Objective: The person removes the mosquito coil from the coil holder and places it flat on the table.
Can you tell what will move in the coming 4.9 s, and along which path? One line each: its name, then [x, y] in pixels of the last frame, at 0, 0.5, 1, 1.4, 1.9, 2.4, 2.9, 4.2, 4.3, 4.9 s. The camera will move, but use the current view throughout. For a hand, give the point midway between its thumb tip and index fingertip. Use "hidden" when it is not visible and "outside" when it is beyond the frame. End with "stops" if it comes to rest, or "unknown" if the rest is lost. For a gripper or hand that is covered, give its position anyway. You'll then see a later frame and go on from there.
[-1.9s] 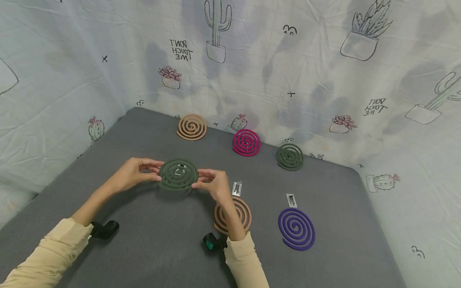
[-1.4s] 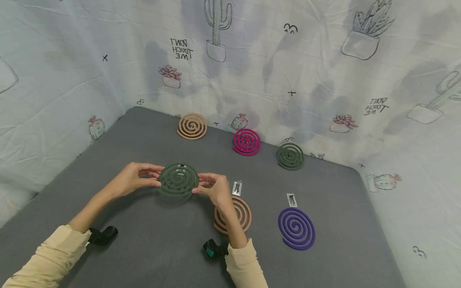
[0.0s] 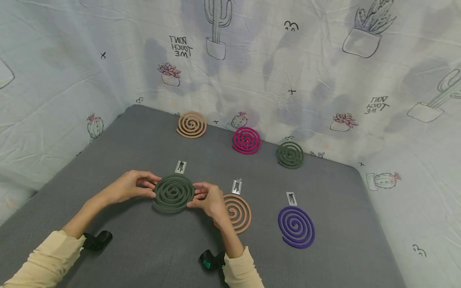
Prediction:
left hand: [154, 190] [153, 190] [154, 189] [154, 189] [154, 190] [154, 189] [154, 189] [166, 128] [168, 122] [171, 120]
right hand: [186, 196] [184, 197] [185, 197] [185, 197] [185, 197] [185, 197] [185, 197] [210, 122] [211, 115] [206, 122]

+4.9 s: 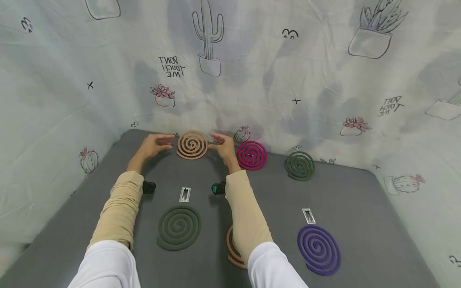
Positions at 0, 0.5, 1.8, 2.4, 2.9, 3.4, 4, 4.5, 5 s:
tan mosquito coil: [192, 145] [192, 145] [191, 142] [193, 145] [194, 151] [191, 157] [192, 163] [191, 166] [188, 165]
left hand: [168, 141] [175, 143] [174, 142] [176, 145] [176, 150] [173, 156] [176, 162] stops
right hand: [206, 140] [203, 146] [202, 144] [203, 147] [204, 153] [202, 158] [204, 165] [203, 167] [201, 167]

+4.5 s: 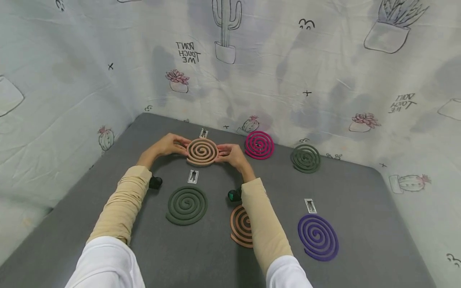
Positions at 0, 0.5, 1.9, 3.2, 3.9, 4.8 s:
left hand: [186, 148] [183, 148] [184, 152] [231, 137] [245, 138] [247, 141]
right hand: [213, 154] [210, 154] [210, 157] [271, 159] [278, 148] [270, 148]

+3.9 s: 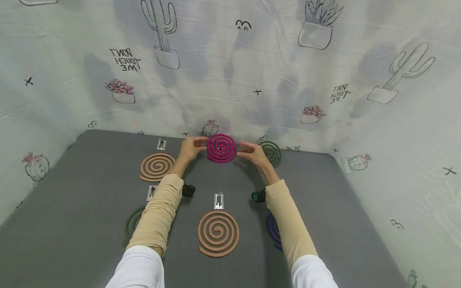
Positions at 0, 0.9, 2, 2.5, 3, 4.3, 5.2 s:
magenta mosquito coil: [221, 148] [221, 147] [222, 146] [223, 146] [225, 147] [225, 160] [224, 169]
left hand: [203, 143] [206, 146] [206, 144] [207, 145] [209, 146] [208, 159] [207, 166]
right hand: [237, 148] [231, 150] [232, 149] [233, 149] [236, 150] [238, 162] [237, 171]

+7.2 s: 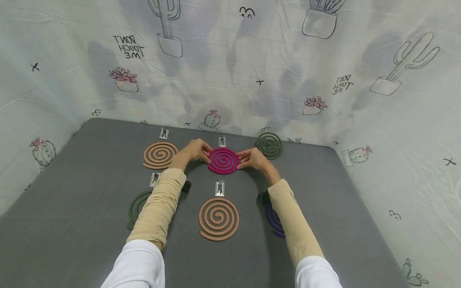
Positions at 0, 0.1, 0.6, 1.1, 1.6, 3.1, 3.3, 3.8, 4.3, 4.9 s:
left hand: [208, 158] [208, 158] [208, 158] [209, 151] [228, 143] [257, 143] stops
right hand: [234, 162] [234, 162] [235, 162] [241, 157] [269, 149] [285, 149] [283, 148] [281, 148] stops

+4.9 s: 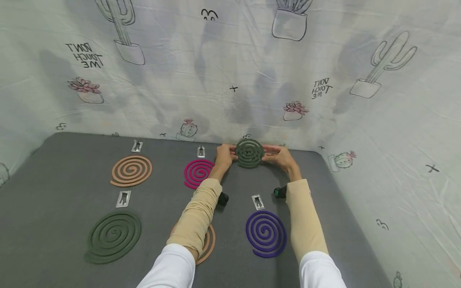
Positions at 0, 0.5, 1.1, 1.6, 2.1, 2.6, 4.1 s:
green mosquito coil: [249, 153] [251, 153] [252, 151] [253, 152] [254, 154] [254, 159] [253, 178]
left hand: [237, 151] [237, 151] [237, 150] [238, 152] [241, 153] [241, 158] [239, 177]
right hand: [261, 154] [263, 154] [264, 154] [265, 155] [267, 157] [268, 161] [267, 179]

